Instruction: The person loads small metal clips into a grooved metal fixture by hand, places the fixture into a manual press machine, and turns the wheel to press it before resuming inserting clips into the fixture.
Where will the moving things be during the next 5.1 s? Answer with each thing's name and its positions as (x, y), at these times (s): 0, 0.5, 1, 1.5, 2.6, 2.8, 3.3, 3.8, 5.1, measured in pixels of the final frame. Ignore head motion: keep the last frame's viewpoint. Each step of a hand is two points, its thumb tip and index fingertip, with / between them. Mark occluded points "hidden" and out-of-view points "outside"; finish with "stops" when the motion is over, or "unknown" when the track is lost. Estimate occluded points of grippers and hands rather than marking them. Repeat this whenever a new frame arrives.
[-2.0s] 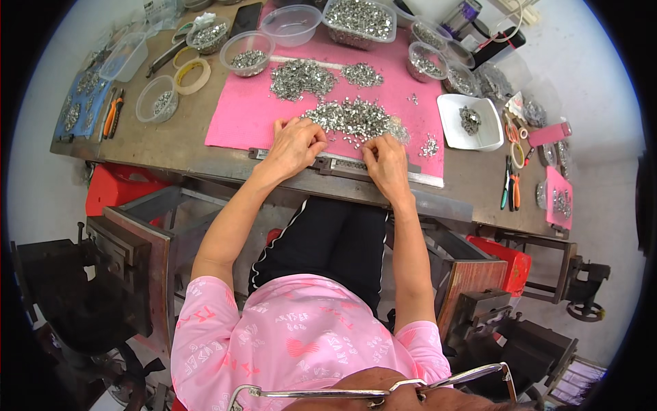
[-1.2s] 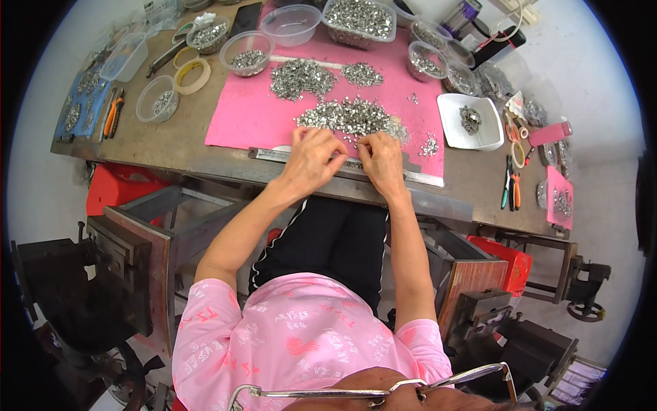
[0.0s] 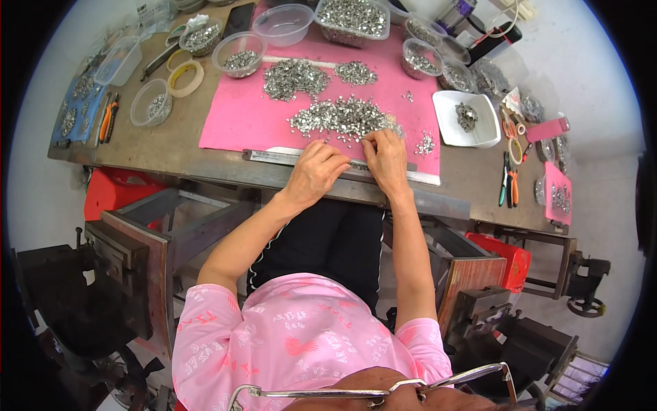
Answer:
grooved metal fixture: (347, 167) (347, 167) (347, 167) (347, 167) (347, 167) (347, 167) (347, 167) (347, 167) (323, 170)
left hand: (346, 168)/(346, 159) (341, 166)/(344, 156) (354, 168)/(347, 156) (352, 154)/(345, 146) (346, 151)/(344, 149) (345, 150)/(344, 148) (364, 171)/(363, 165) (363, 169)/(365, 162) (260, 163)/(254, 144)
right hand: (365, 142)/(368, 140) (366, 146)/(367, 143) (367, 165)/(369, 164) (366, 144)/(371, 144) (369, 142)/(370, 140) (367, 141)/(371, 140) (376, 173)/(381, 169) stops

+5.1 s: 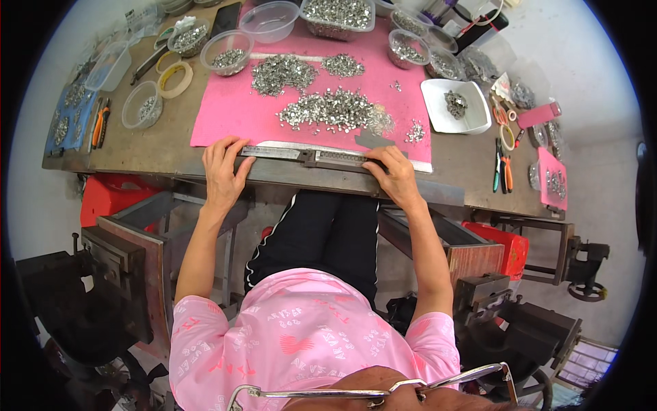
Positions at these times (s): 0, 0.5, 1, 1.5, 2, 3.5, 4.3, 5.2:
grooved metal fixture: (312, 158) (312, 158) (311, 159) (360, 168) (354, 172) (344, 167) (351, 170) (351, 170)
left hand: (251, 159)/(245, 140) (251, 158)/(245, 141) (249, 158)/(244, 142) (351, 184)/(360, 162) (356, 176)/(362, 163) (347, 144)/(350, 140) (349, 150)/(348, 147) (351, 160)/(351, 157)
right hand: (365, 164)/(369, 157) (369, 161)/(372, 157) (370, 159)/(372, 160) (381, 159)/(386, 149) (382, 184)/(380, 178) (370, 170)/(370, 167) (368, 108)/(369, 107) (371, 140)/(373, 140)

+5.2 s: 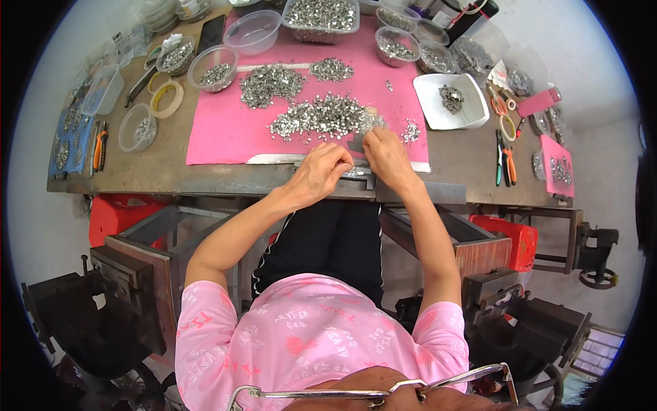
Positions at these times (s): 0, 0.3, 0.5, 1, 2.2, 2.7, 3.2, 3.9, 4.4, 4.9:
grooved metal fixture: (349, 174) (349, 174) (349, 174) (349, 174) (341, 169) (332, 170) (333, 171) (342, 173) stops
left hand: (346, 166)/(345, 163) (352, 168)/(351, 164) (351, 170)/(349, 166) (351, 169)/(351, 165) (340, 177)/(346, 152) (331, 118)/(330, 113) (321, 78)/(317, 78) (344, 153)/(345, 153) (343, 157)/(342, 154) (346, 150)/(343, 149)
right hand: (366, 143)/(368, 143) (365, 148)/(364, 144) (365, 149)/(365, 145) (379, 152)/(382, 151) (356, 170)/(359, 168) (353, 181)/(355, 173) (356, 178)/(359, 171) (377, 105)/(378, 102) (370, 105)/(375, 105) (364, 171)/(367, 169)

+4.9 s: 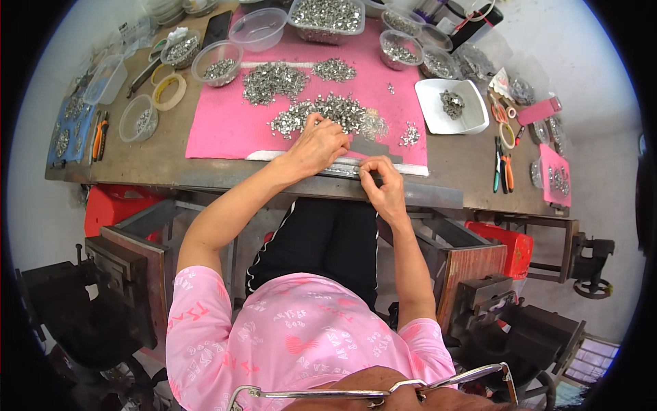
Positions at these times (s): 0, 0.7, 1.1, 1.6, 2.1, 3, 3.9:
left hand: (345, 151)/(343, 149) (341, 164)/(340, 160) (343, 169)/(342, 166) (344, 174)/(345, 169) (343, 178)/(348, 160) (345, 177)/(345, 168) (353, 174)/(353, 166)
right hand: (363, 172)/(366, 171) (360, 173)/(364, 170) (361, 175)/(363, 173) (363, 174)/(367, 172) (362, 175)/(366, 170) (360, 176)/(359, 171) (378, 141)/(379, 136)

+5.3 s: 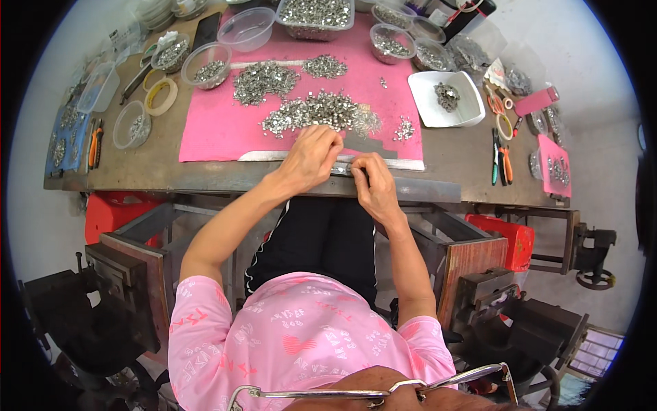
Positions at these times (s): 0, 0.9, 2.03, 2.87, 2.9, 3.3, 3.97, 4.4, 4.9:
grooved metal fixture: (341, 169) (327, 169) (337, 170) (299, 170) stops
left hand: (339, 148)/(337, 145) (334, 166)/(333, 162) (342, 170)/(339, 167) (286, 138)/(285, 131) (287, 139)/(286, 132) (285, 140)/(285, 137) (304, 164)/(303, 161) (304, 166)/(302, 161) (304, 171)/(302, 164)
right hand: (356, 169)/(359, 167) (349, 172)/(348, 167) (362, 166)/(364, 158) (300, 137)/(302, 134) (302, 139)/(304, 135) (316, 163)/(318, 161) (319, 158)/(321, 156) (306, 142)/(308, 139) (276, 137)/(286, 133)

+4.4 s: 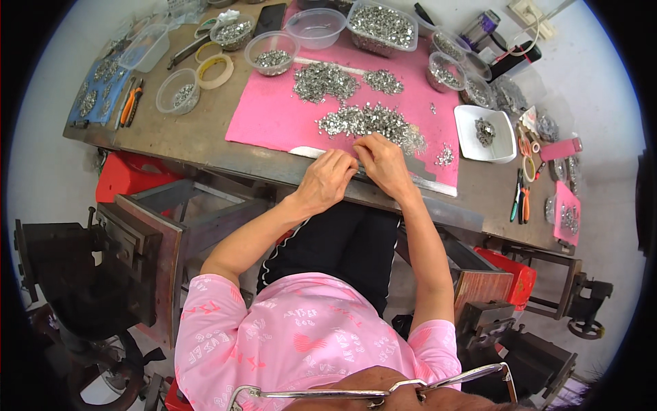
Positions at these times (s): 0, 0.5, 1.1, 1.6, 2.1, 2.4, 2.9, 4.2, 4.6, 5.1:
left hand: (351, 170)/(351, 166) (350, 175)/(350, 168) (313, 90)/(314, 84) (354, 130)/(355, 126) (358, 145)/(360, 137) (353, 142)/(354, 134) (330, 143)/(333, 137) (359, 172)/(358, 168) (363, 173)/(362, 169) (353, 171)/(355, 161)
right hand: (358, 148)/(359, 146) (326, 137)/(337, 135) (370, 162)/(372, 160) (367, 172)/(369, 170) (366, 173)/(369, 171) (367, 170)/(370, 168) (367, 154)/(372, 153) (376, 157)/(378, 154) (390, 165)/(394, 164) (374, 177)/(377, 173)

